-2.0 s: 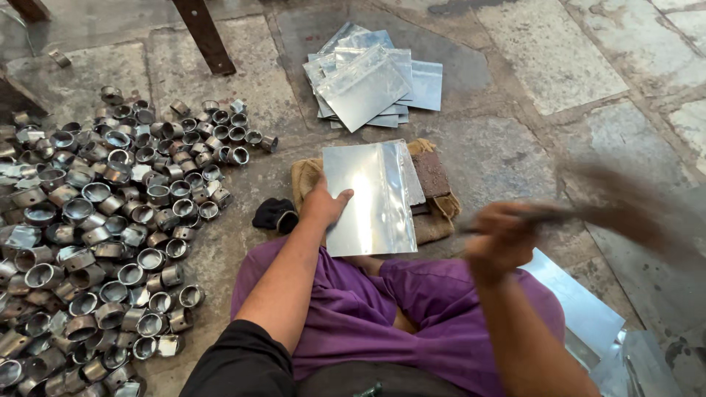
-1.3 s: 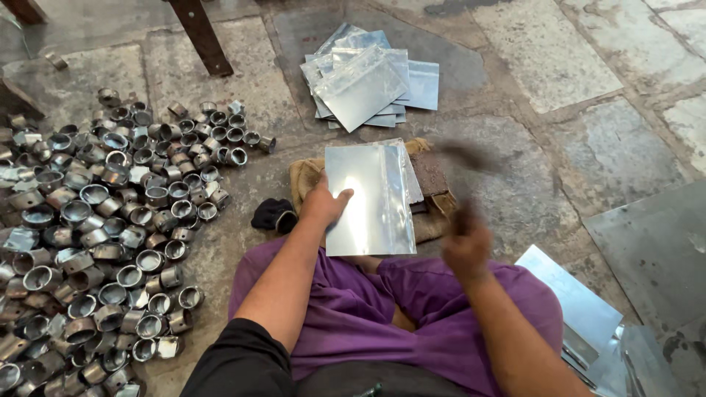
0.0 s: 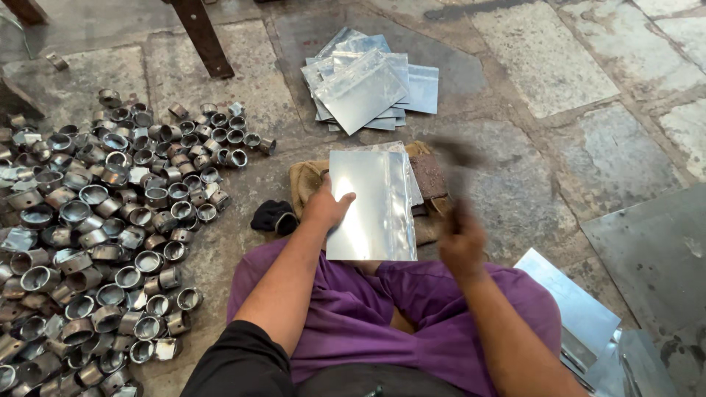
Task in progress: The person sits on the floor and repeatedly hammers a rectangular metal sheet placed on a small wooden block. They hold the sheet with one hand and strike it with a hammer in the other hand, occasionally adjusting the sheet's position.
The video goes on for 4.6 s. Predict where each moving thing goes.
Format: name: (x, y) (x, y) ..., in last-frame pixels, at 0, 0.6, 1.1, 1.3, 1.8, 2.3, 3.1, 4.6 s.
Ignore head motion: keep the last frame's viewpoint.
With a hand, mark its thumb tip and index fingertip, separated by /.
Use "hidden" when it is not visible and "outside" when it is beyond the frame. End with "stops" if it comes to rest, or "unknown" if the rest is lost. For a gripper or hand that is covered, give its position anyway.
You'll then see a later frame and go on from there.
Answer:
rectangular shiny metal sheet: (371, 206) (372, 208) (374, 210) (374, 206) (357, 200) (343, 191) (336, 167) (337, 168)
ball-peen hammer: (458, 182) (497, 170) (487, 138) (418, 164) (422, 191) (431, 208) (429, 199) (457, 169)
left hand: (352, 196)/(322, 172) (355, 198)/(325, 174) (356, 197)/(327, 174) (354, 197)/(326, 176) (328, 183)/(319, 190) (314, 177)/(313, 180) (323, 168)/(303, 165) (323, 167)/(303, 164)
right hand: (452, 212)/(449, 206) (463, 197)/(467, 186) (459, 176)/(471, 159) (427, 200)/(433, 180) (433, 227)/(438, 220) (428, 219)/(428, 221) (436, 214)/(444, 195) (458, 205)/(469, 183)

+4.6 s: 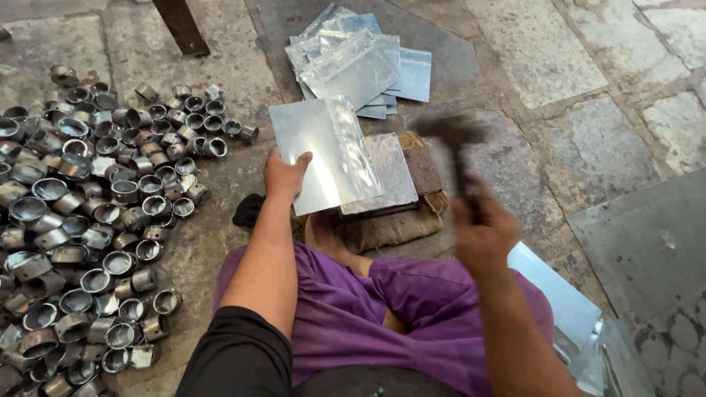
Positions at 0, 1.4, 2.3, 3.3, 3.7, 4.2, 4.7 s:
rectangular shiny metal sheet: (325, 154) (334, 158) (342, 164) stops
ball-peen hammer: (458, 162) (576, 147) (422, 201) (609, 170) (418, 190) (446, 203) (634, 259)
left hand: (310, 153)/(289, 149) (318, 156)/(300, 153) (323, 161)/(304, 157) (326, 164)/(307, 156) (323, 165)/(293, 144) stops
right hand: (458, 200)/(470, 177) (539, 190)/(548, 169) (432, 229)/(436, 212) (549, 218)/(564, 184) (426, 214)/(436, 196) (442, 228)/(445, 211) (566, 253)/(581, 223)

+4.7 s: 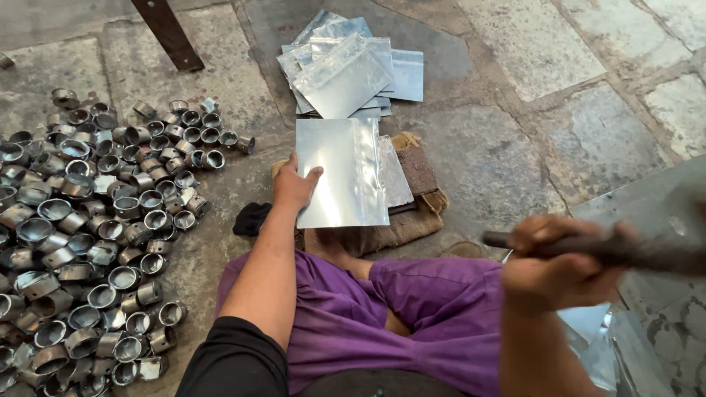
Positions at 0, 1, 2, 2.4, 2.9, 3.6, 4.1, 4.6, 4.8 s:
rectangular shiny metal sheet: (341, 173) (342, 174) (342, 178) (343, 178) (342, 183) (344, 183) (345, 192) (344, 201) (342, 200)
ball-peen hammer: (629, 251) (449, 154) (573, 241) (533, 122) (420, 170) (439, 160) (415, 197) (586, 233) (420, 197)
left hand: (322, 169)/(292, 151) (322, 172)/(294, 155) (320, 173)/(295, 156) (320, 172)/(294, 154) (319, 176)/(298, 159) (323, 177)/(301, 156) (325, 181)/(301, 162) (326, 187)/(308, 167) (324, 188)/(307, 169)
right hand: (559, 249)/(573, 218) (451, 197)/(458, 182) (471, 228)/(483, 205) (513, 185)/(519, 165) (426, 202)/(437, 182) (443, 199)/(453, 181) (427, 214)/(434, 198) (514, 237)/(530, 211) (426, 224)/(434, 209)

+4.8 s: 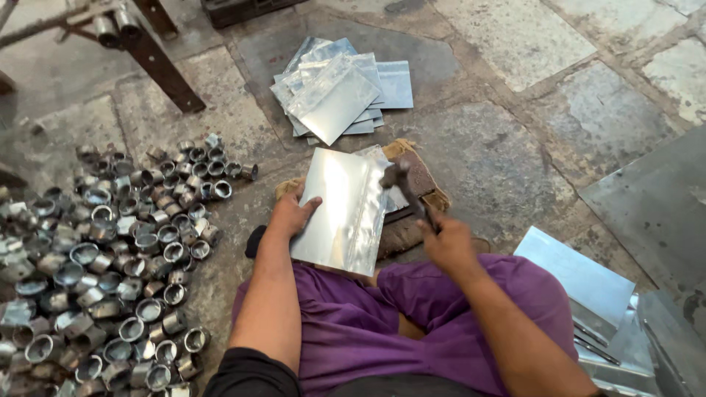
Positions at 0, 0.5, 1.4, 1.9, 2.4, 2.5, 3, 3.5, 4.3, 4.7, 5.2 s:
rectangular shiny metal sheet: (341, 211) (342, 211) (343, 214) (344, 217) (348, 216) (346, 217) (342, 218) (343, 218) (338, 218) (331, 159) (342, 201)
ball-peen hammer: (410, 196) (479, 205) (424, 164) (412, 198) (521, 195) (413, 198) (585, 198) (529, 115) (415, 180) (428, 194) (424, 197)
left hand: (321, 202)/(304, 186) (322, 197)/(301, 180) (322, 200)/(302, 183) (323, 199)/(303, 184) (324, 197)/(305, 187) (323, 196)/(303, 188) (319, 198)/(302, 184) (319, 200)/(301, 189) (313, 198)/(298, 188) (295, 166)/(297, 174) (288, 199)/(284, 188)
right hand: (419, 222)/(426, 205) (452, 224)/(463, 202) (437, 198)/(445, 178) (427, 215)/(431, 198) (481, 213)/(487, 193) (435, 214)/(438, 198) (498, 206)/(510, 181) (497, 176)/(508, 150) (419, 201)/(426, 190) (422, 202)/(422, 205) (424, 195)/(418, 199)

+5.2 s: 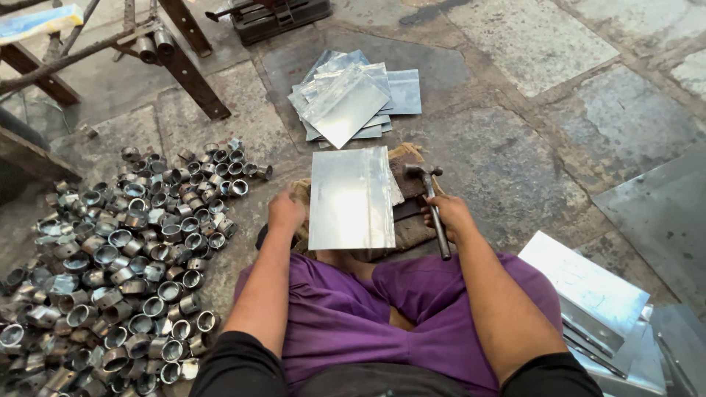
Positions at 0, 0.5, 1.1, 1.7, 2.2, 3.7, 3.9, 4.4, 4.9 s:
rectangular shiny metal sheet: (351, 198) (334, 177) (334, 175) (333, 174) (334, 174) (339, 181) stops
ball-peen hammer: (431, 198) (432, 201) (442, 186) (431, 185) (407, 195) (422, 165) (465, 171) (460, 155) (425, 159)
left hand: (301, 194)/(297, 184) (313, 185)/(306, 185) (313, 184)/(304, 182) (313, 183)/(306, 181) (313, 182)/(306, 180) (316, 184)/(301, 172) (318, 185)/(301, 172) (317, 184)/(303, 171) (318, 185)/(307, 172)
right hand: (430, 196)/(425, 201) (427, 202)/(424, 203) (427, 205)/(430, 194) (419, 204)/(421, 192) (406, 216)/(409, 195) (422, 194)/(432, 171) (436, 195)/(441, 183) (441, 190)/(450, 169) (422, 186)/(430, 170)

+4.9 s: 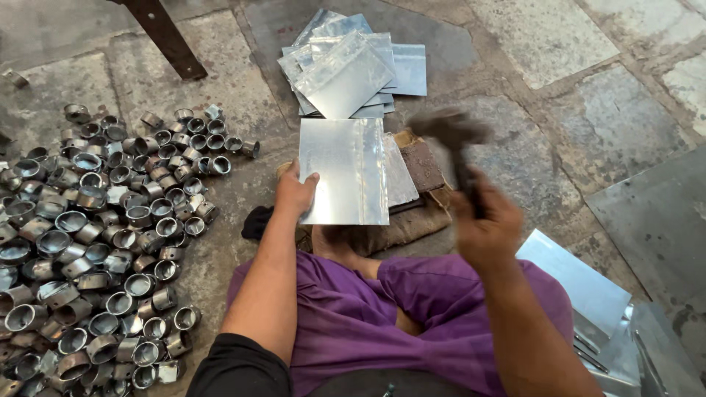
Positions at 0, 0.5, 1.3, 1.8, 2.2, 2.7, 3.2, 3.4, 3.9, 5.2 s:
rectangular shiny metal sheet: (343, 171) (345, 172) (346, 176) (347, 181) (348, 178) (350, 181) (354, 185) (352, 183) (353, 186) (350, 194)
ball-peen hammer: (460, 162) (419, 182) (518, 157) (460, 163) (412, 193) (444, 193) (526, 183) (415, 195) (462, 192) (424, 193)
left hand: (316, 173)/(303, 156) (318, 173)/(299, 156) (319, 179)/(302, 162) (320, 179)/(305, 163) (321, 179)/(302, 161) (322, 179)/(308, 165) (325, 181)/(308, 165) (325, 181)/(309, 165) (326, 182)/(308, 166) (326, 185)/(309, 175)
right hand: (456, 194)/(464, 176) (424, 205)/(432, 185) (482, 196)/(490, 176) (457, 194)/(467, 172) (422, 208)/(426, 196) (443, 209)/(449, 193) (486, 204)/(491, 187) (426, 209)/(431, 194) (450, 206)/(453, 198) (435, 209)/(439, 197)

